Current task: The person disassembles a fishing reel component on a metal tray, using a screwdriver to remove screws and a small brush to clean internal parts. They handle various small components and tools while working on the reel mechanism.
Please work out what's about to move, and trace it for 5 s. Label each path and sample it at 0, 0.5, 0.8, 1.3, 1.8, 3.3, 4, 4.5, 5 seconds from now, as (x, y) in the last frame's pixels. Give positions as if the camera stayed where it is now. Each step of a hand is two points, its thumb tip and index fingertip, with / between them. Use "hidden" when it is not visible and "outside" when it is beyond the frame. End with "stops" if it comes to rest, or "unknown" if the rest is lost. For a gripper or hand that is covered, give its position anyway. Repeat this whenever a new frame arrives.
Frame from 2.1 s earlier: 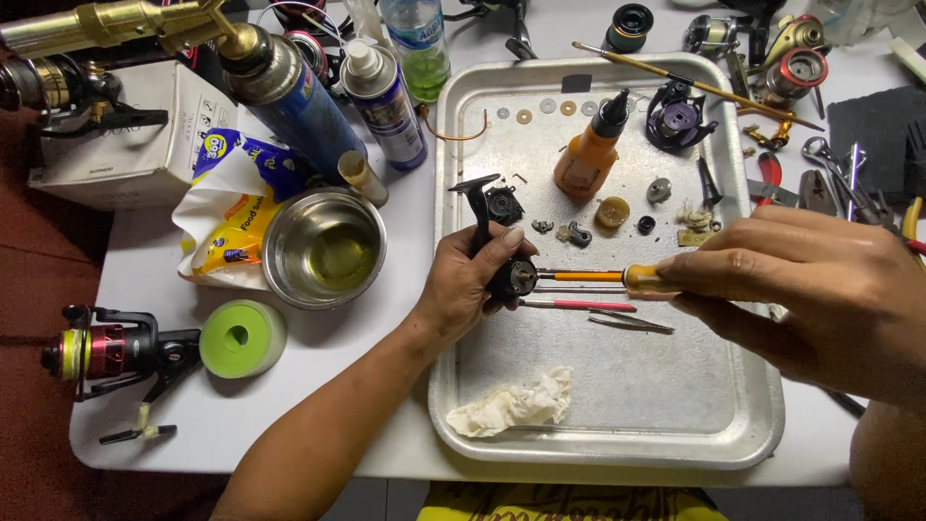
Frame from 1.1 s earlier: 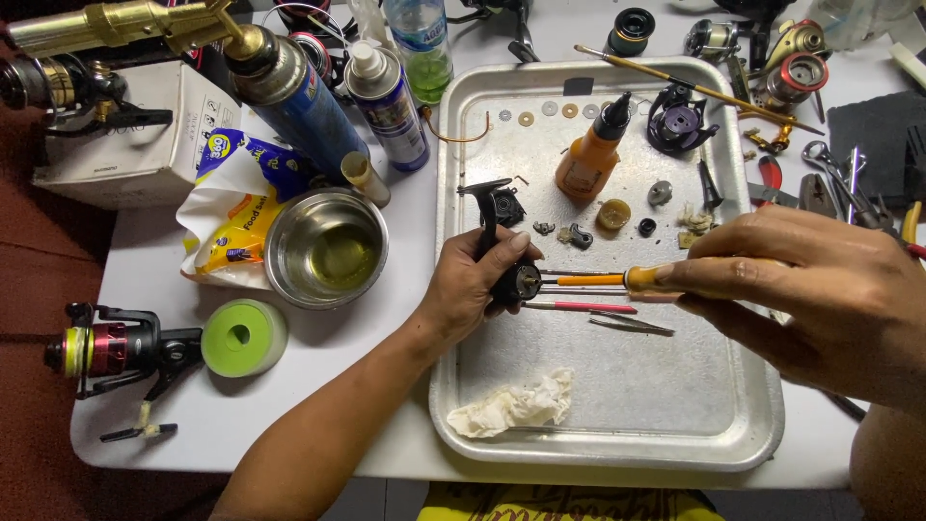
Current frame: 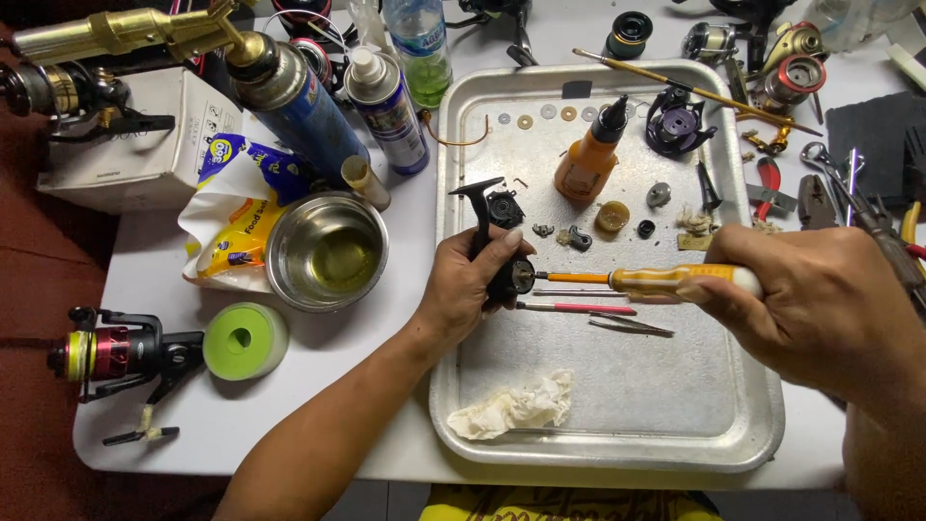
left hand: (517, 232)/(525, 250) (516, 233)/(526, 250) (513, 232)/(520, 244) (515, 234)/(520, 246) (513, 230)/(520, 245) (532, 251)/(546, 261) (532, 251)/(544, 255) stops
right hand: (690, 292)/(733, 286) (687, 284)/(754, 285) (688, 265)/(705, 231) (652, 316)/(635, 281) (650, 291)/(634, 260) (687, 335)/(635, 298) (681, 285)/(655, 266) (646, 313)/(662, 281) (639, 314)/(663, 293)

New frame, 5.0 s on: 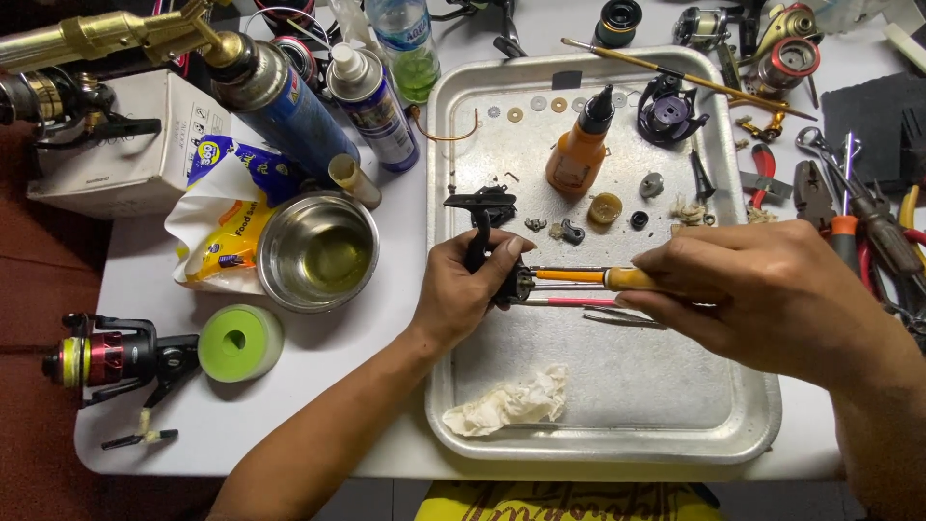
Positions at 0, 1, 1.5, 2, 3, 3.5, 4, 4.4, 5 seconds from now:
black fishing reel body: (505, 278) (442, 266) (481, 284) (512, 279) (531, 271) (513, 294) (472, 309) (507, 341) (503, 331)
yellow and white screwdriver: (634, 279) (563, 347) (553, 359) stops
crumpled white tissue: (508, 402) (508, 402) (508, 402) (508, 402) (508, 402) (508, 402) (490, 408) (548, 309) (544, 283)
left hand: (519, 245)/(529, 247) (447, 214)/(491, 218) (459, 233)/(489, 263) (484, 243)/(524, 280) (502, 270)/(523, 271) (485, 259)/(515, 271) (463, 253)/(517, 255) (527, 293)/(555, 269) (528, 291)/(531, 271)
right hand: (626, 307)/(650, 286) (577, 356)/(575, 332) (509, 333)/(522, 304) (536, 289)/(536, 299) (552, 294)/(563, 277) (533, 317)/(578, 302) (533, 423)/(532, 409) (555, 305)/(558, 278) (544, 311)/(551, 294)

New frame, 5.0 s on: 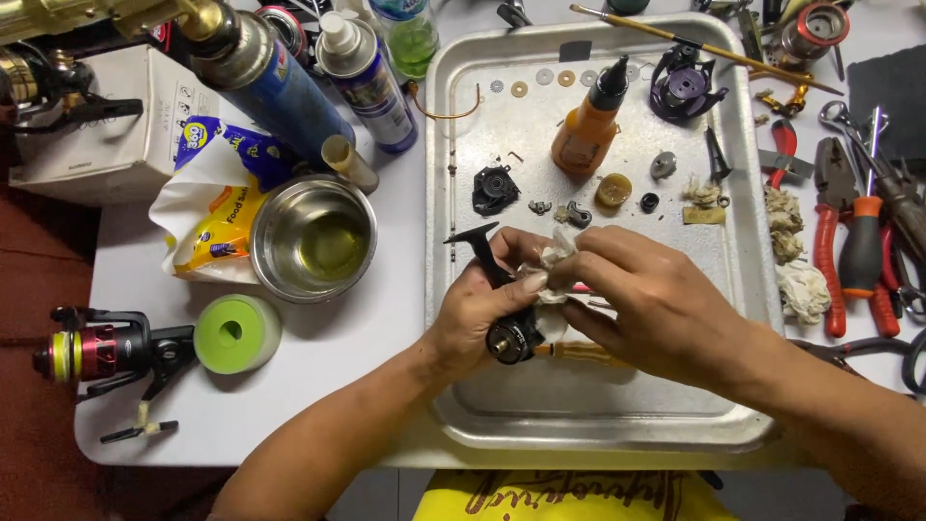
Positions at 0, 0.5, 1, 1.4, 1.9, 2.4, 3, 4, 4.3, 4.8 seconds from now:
black fishing reel body: (512, 321) (504, 312) (503, 323) (534, 298) (519, 263) (479, 227) (485, 230) (513, 232) (526, 240) (528, 243)
crumpled white tissue: (557, 272) (576, 290) (561, 412) stops
small pink-handled brush: (582, 288) (582, 288) (582, 288) (582, 288) (582, 288) (582, 288) (553, 286) (734, 195) (694, 132) (649, 161)
left hand: (539, 280)/(541, 258) (507, 242)/(534, 237) (490, 258)/(547, 207) (519, 240)/(571, 232) (489, 212)/(545, 197) (436, 186)/(485, 161) (447, 185)/(498, 171) (509, 234)/(517, 173) (516, 283)/(512, 163) (515, 288)/(514, 166)
right hand: (556, 300)/(564, 283) (593, 292)/(599, 270) (535, 363)/(526, 275) (563, 338)/(563, 270) (682, 201)/(704, 173) (617, 291)/(621, 265) (575, 310)/(572, 298) (733, 226)/(710, 184) (681, 144)/(686, 135) (639, 177)/(641, 165)

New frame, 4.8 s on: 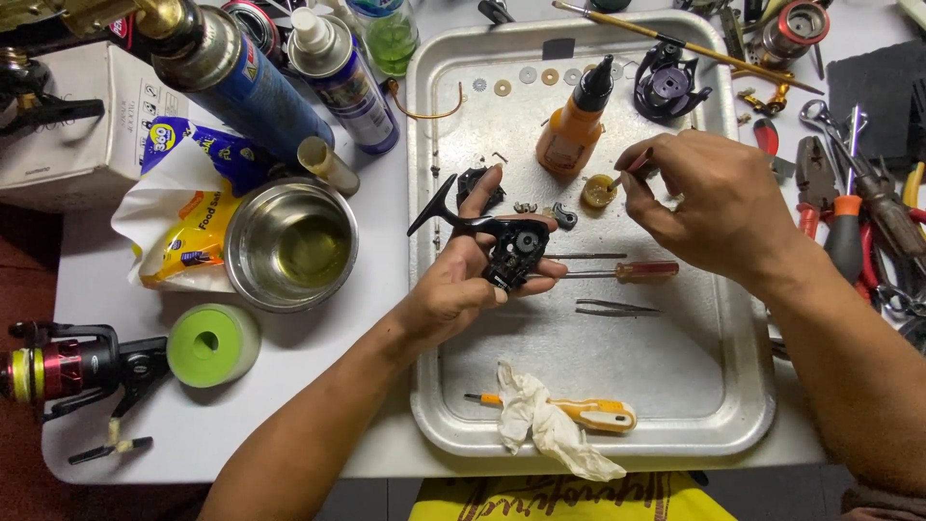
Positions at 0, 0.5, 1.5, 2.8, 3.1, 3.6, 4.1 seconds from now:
small pink-handled brush: (637, 165) (677, 165) (590, 310) (566, 303) (568, 303) (592, 314) (592, 314)
left hand: (502, 296)/(500, 169) (495, 301)/(506, 171) (497, 308)/(514, 171) (498, 312)/(518, 174) stops
right hand: (626, 180)/(628, 168) (664, 169)/(663, 157) (569, 313)/(565, 289) (586, 321)/(567, 305) (588, 327)/(568, 308) (576, 318)/(564, 304) (562, 324)/(581, 304)

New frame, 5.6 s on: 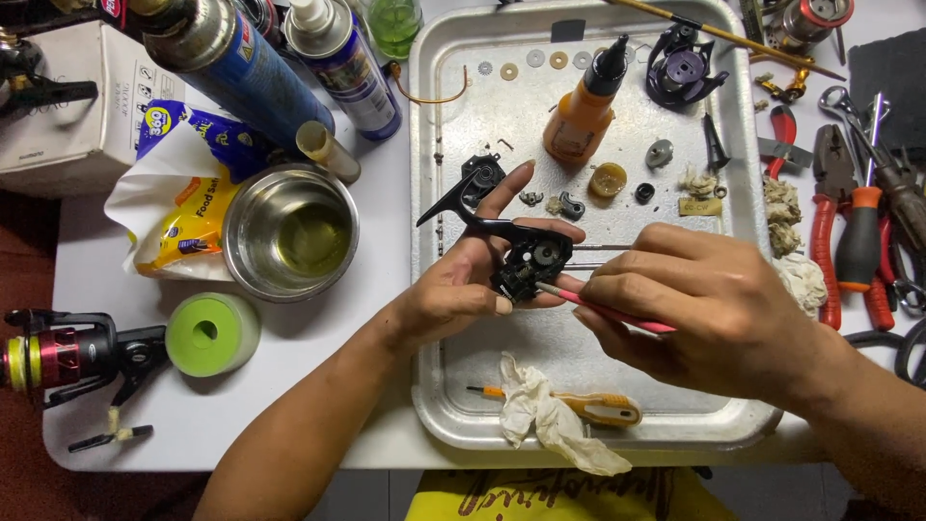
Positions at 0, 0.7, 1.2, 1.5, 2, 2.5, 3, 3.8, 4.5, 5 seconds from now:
black fishing reel body: (530, 259) (529, 258) (529, 260) (530, 261) (531, 263) (532, 265) (549, 352) (570, 282) (593, 314) (552, 284)
small pink-handled brush: (600, 308) (611, 305) (579, 297) (598, 306) (603, 310) (660, 289) (599, 263) (712, 195) (671, 197) (686, 189)
left hand: (504, 310)/(531, 169) (506, 308)/(529, 167) (507, 307)/(530, 168) (508, 311)/(533, 168) (505, 311)/(534, 170) (508, 309)/(538, 174) (545, 399)/(584, 360) (517, 267)/(523, 245) (539, 312)/(537, 309) (497, 282)/(496, 243)
right hand: (572, 312)/(581, 299) (581, 311)/(614, 305) (594, 317)/(582, 302) (598, 318)/(592, 304) (575, 314)/(575, 295) (647, 300)/(627, 285) (553, 345)/(541, 284) (668, 232)/(661, 186) (648, 249)/(630, 222) (665, 246)/(654, 220)

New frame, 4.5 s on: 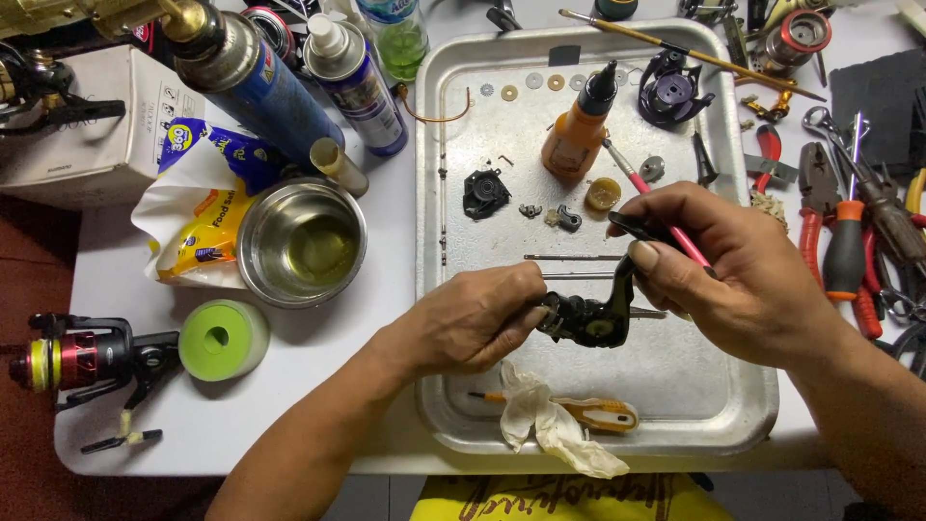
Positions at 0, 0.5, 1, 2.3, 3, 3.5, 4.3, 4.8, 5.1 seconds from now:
black fishing reel body: (587, 317) (549, 287) (506, 279) (527, 313) (510, 270) (509, 273) (529, 285) stops
small pink-handled brush: (658, 207) (671, 199) (695, 222) (570, 253) (697, 193) (658, 159) (650, 161) (693, 146) (636, 255)
left hand: (537, 315)/(535, 312) (498, 285)/(496, 250) (523, 306)/(523, 256) (561, 344)/(555, 308) (519, 268)/(522, 246) (507, 242)/(518, 231) (521, 252)/(547, 238) (519, 251)/(545, 240) (507, 242)/(544, 241)
right hand: (638, 256)/(621, 231) (653, 251)/(642, 228) (634, 301)/(627, 250) (571, 310)/(580, 302) (683, 237)/(642, 200) (641, 159)/(646, 150) (637, 155)/(645, 153) (682, 134)/(691, 136) (650, 261)/(633, 248)

